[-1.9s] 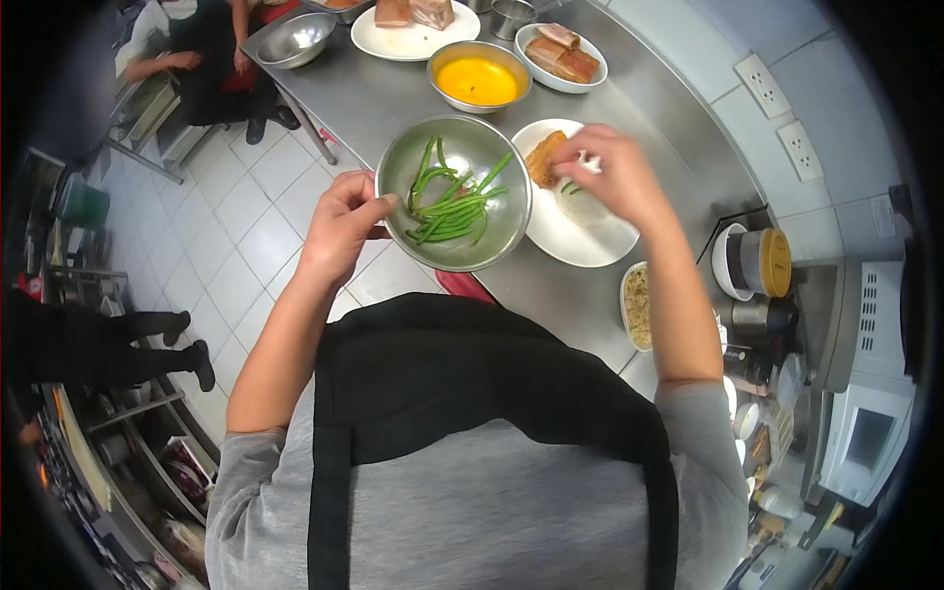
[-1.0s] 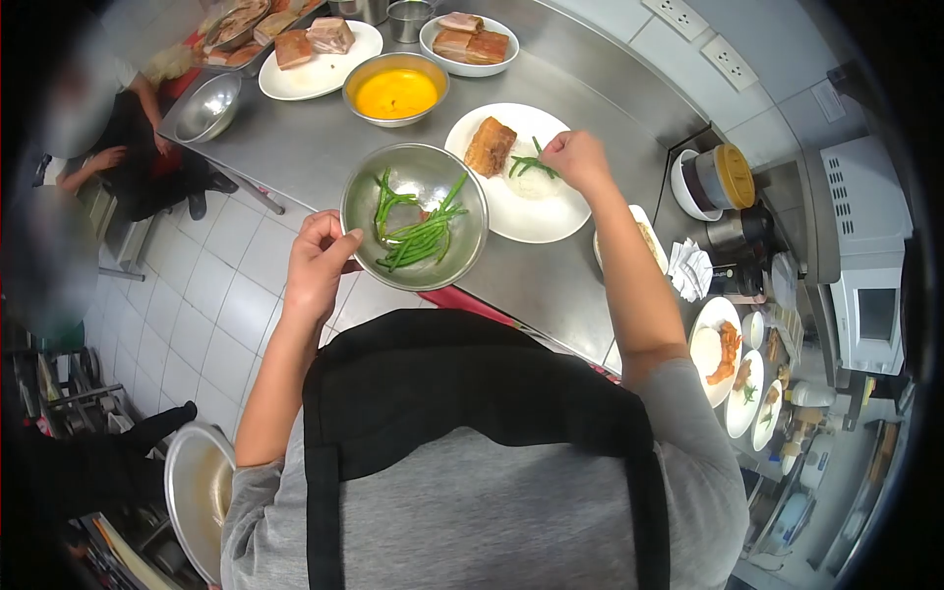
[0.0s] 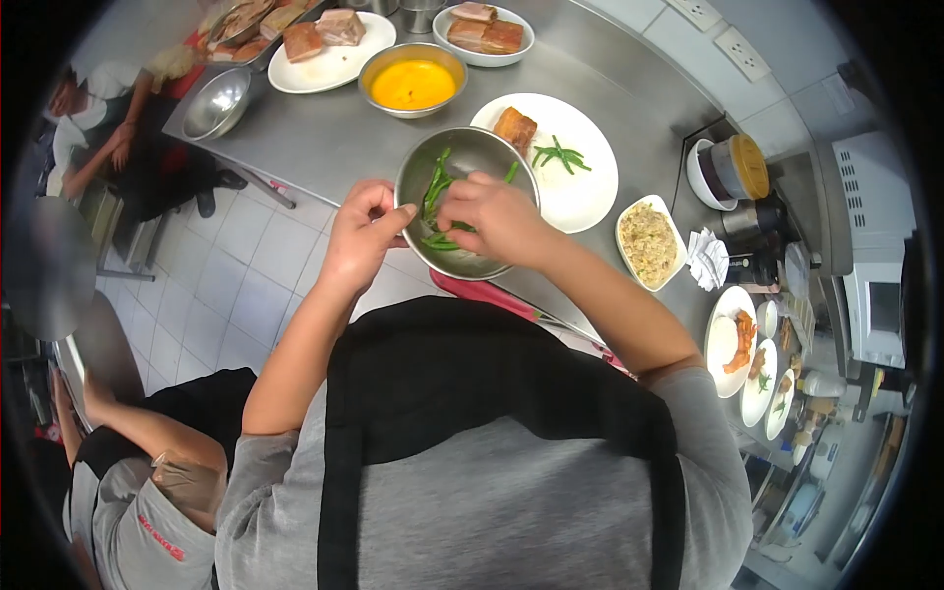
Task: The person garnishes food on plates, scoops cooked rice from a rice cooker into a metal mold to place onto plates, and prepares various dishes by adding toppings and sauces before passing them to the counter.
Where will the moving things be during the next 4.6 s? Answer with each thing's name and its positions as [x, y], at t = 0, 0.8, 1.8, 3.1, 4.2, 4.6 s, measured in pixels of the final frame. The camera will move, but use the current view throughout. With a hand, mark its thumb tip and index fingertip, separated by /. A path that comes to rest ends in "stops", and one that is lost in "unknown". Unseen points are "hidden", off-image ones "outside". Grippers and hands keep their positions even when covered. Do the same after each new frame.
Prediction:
steel bowl of green beans: [466, 202] [650, 141] [818, 213] hidden hidden hidden
white plate of pork, rice and green beans: [546, 161] [546, 161] [546, 161] [704, 416] [772, 501] [797, 471]
left hand: [411, 207]/[394, 222] [509, 104]/[509, 102] [745, 251]/[738, 249] [684, 462]/[683, 430] [773, 500]/[773, 493] [796, 479]/[796, 471]
right hand: [457, 236]/[449, 228] [649, 172]/[654, 167] [744, 306]/[747, 293] [716, 513]/[710, 480] [643, 570]/[631, 571] [742, 529]/[735, 532]

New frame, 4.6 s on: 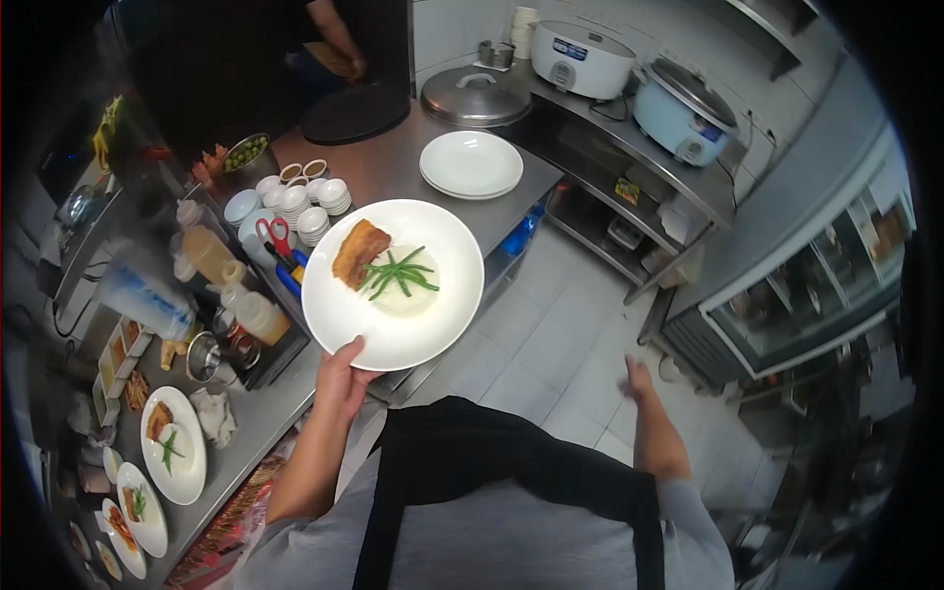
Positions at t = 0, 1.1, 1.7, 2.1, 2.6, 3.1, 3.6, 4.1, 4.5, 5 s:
white plate of pork, rice and green beans: [392, 285] [417, 134] [403, 138] stops
white plate of pork, rice and green beans: [173, 444] [173, 444] [173, 444] [173, 444] [178, 445] [187, 447] [323, 221] [417, 164] [406, 157] [335, 91]
white plate of pork, rice and green beans: [142, 509] [142, 509] [142, 509] [142, 509] [142, 509] [143, 511] [162, 517] [176, 530] [191, 428] [261, 270]
stack of empty white plates: [470, 164] [503, 167] [487, 171] stops
left hand: [361, 339]/[360, 321] [413, 145]/[408, 153] [391, 331]/[385, 332] [288, 527]/[298, 524] [197, 566]/[205, 579] [157, 532]/[164, 540] [185, 545]/[178, 540] [207, 576]/[199, 563] [216, 497]/[201, 483] [241, 323]/[231, 317]
right hand: [627, 357]/[634, 362] [543, 169]/[540, 156] [521, 123]/[525, 102] [286, 290]/[269, 306] [200, 461]/[206, 472] [191, 470]/[200, 474] [291, 335]/[294, 337] [408, 204]/[405, 210] [409, 172]/[400, 173] [364, 130]/[346, 157]

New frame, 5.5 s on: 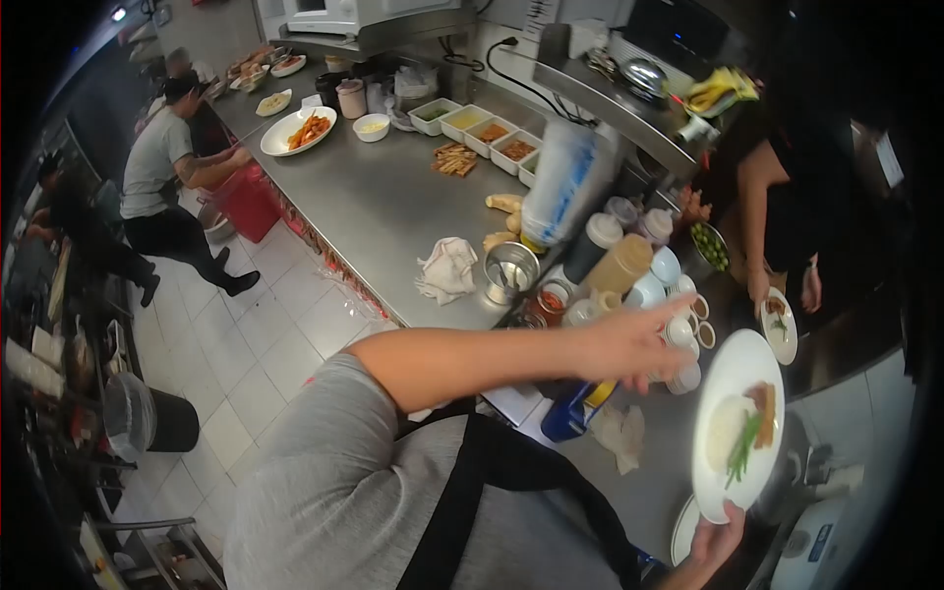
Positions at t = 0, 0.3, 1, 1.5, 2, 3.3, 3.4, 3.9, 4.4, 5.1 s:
white plate of pork, rice and green beans: [739, 425] [774, 405] [764, 374] [745, 409] [760, 386] [739, 304] stops
white plate of rice and orange stir-fry: [299, 131] [299, 131] [297, 133] [317, 193] [388, 222] [387, 139] [388, 133] [405, 123] [412, 119] [395, 146]
left hand: [682, 353]/[684, 299] [323, 125]/[330, 129] [282, 154]/[289, 156] [300, 219]/[306, 219] [357, 256]/[360, 261] [349, 152]/[359, 148] [352, 144]/[361, 142] [373, 130]/[379, 125] [379, 121]/[381, 118] [335, 119]/[361, 120]
right hand: [730, 506]/[737, 478] [758, 462]/[761, 446] [746, 405]/[751, 402] [725, 441]/[726, 438] [761, 416]/[752, 408] [485, 135]/[489, 141] [484, 134]/[488, 139] [496, 128]/[497, 131] [474, 110]/[476, 111] [458, 132]/[446, 141]

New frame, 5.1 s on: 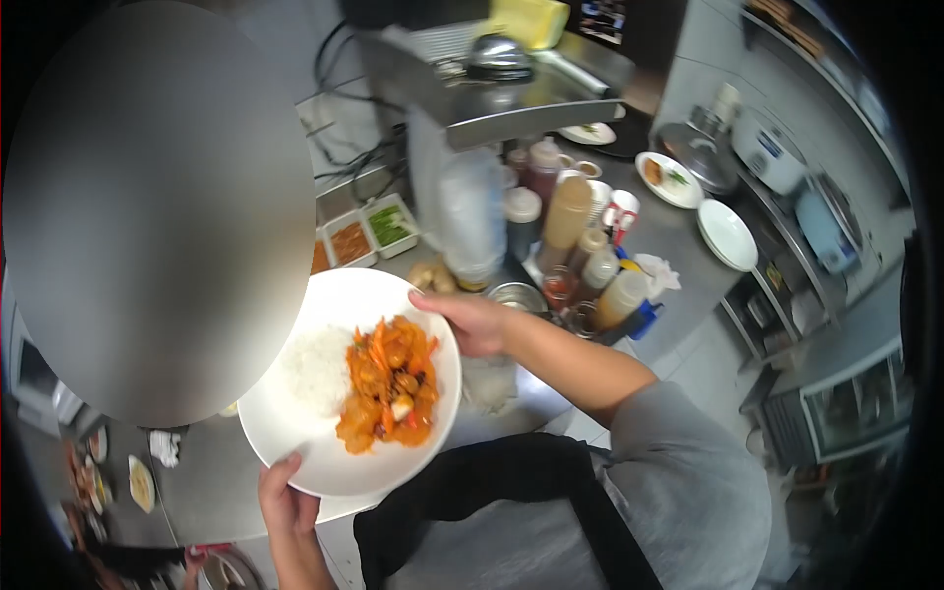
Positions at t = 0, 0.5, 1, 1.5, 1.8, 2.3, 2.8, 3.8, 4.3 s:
white plate of rice and orange stir-fry: [350, 382] [681, 264] [693, 251] [668, 238] stops
white paper order ticket: hidden hidden hidden hidden hidden hidden [93, 277] [165, 439] hidden
left hand: [295, 457]/[291, 415] [520, 414]/[491, 330] [608, 388]/[559, 352] [262, 12]/[265, 15] unknown
right hand: [411, 294]/[384, 315] [762, 279]/[732, 267] [722, 273]/[714, 268] [705, 260]/[693, 259] [725, 285]/[728, 283] [733, 338]/[735, 339] unknown

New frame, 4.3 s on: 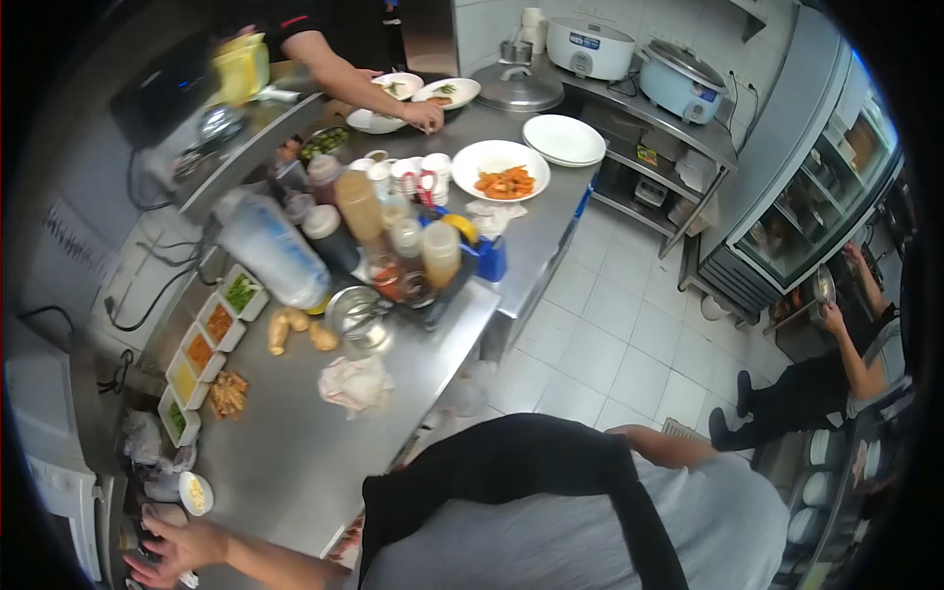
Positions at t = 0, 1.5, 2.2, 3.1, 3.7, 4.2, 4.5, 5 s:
steel rice cooker lid: [686, 63] [684, 47] [682, 54] [676, 39] [661, 41] hidden hidden hidden
left hand: [141, 516]/[130, 549] [630, 79]/[630, 75] [648, 56]/[651, 49] [669, 65]/[666, 57] [537, 40]/[528, 36] [516, 39]/[515, 40] stops
right hand: [585, 446]/[584, 460] [696, 56]/[696, 49] [689, 44]/[689, 39] [691, 24]/[683, 17] [665, 28]/[659, 23] [527, 24]/[517, 23] [517, 32]/[516, 34] [541, 5]/[538, 5]

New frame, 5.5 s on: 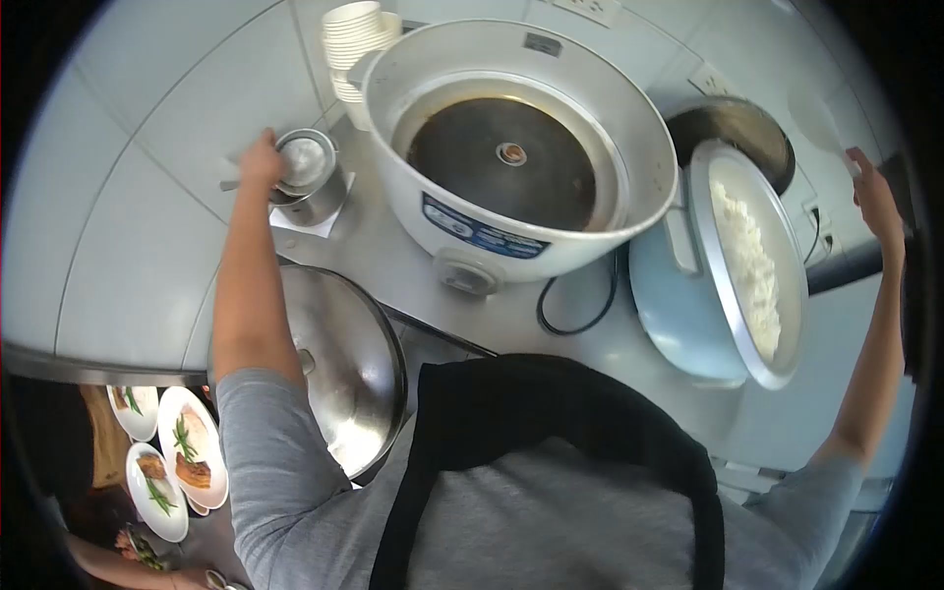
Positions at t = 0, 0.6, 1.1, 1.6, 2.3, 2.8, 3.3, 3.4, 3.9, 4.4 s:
translucent white rice paddle: [823, 127] [794, 263] [736, 264] [784, 239] [753, 264] [752, 209] [733, 268] [737, 271] [801, 213] [826, 206]
small metal rice mold: [301, 161] [286, 166] [282, 99] [690, 255] [771, 215] [767, 207] [765, 209] [766, 209] [762, 200] [783, 200]
left hand: [270, 155]/[272, 144] [256, 132]/[259, 112] [289, 115]/[297, 102] [700, 263]/[695, 222] [793, 227]/[763, 175] [789, 219]/[757, 159] [788, 220]/[756, 157] [789, 220]/[758, 159] [782, 188]/[764, 173] [782, 174]/[791, 179]
right hand: [855, 170]/[847, 145] [810, 280]/[809, 272] [764, 272]/[754, 262] [803, 254]/[796, 240] [776, 267]/[767, 263] [768, 216]/[756, 207] [749, 278]/[741, 274] [753, 282]/[743, 277] [810, 230]/[803, 219] [829, 236]/[824, 215]

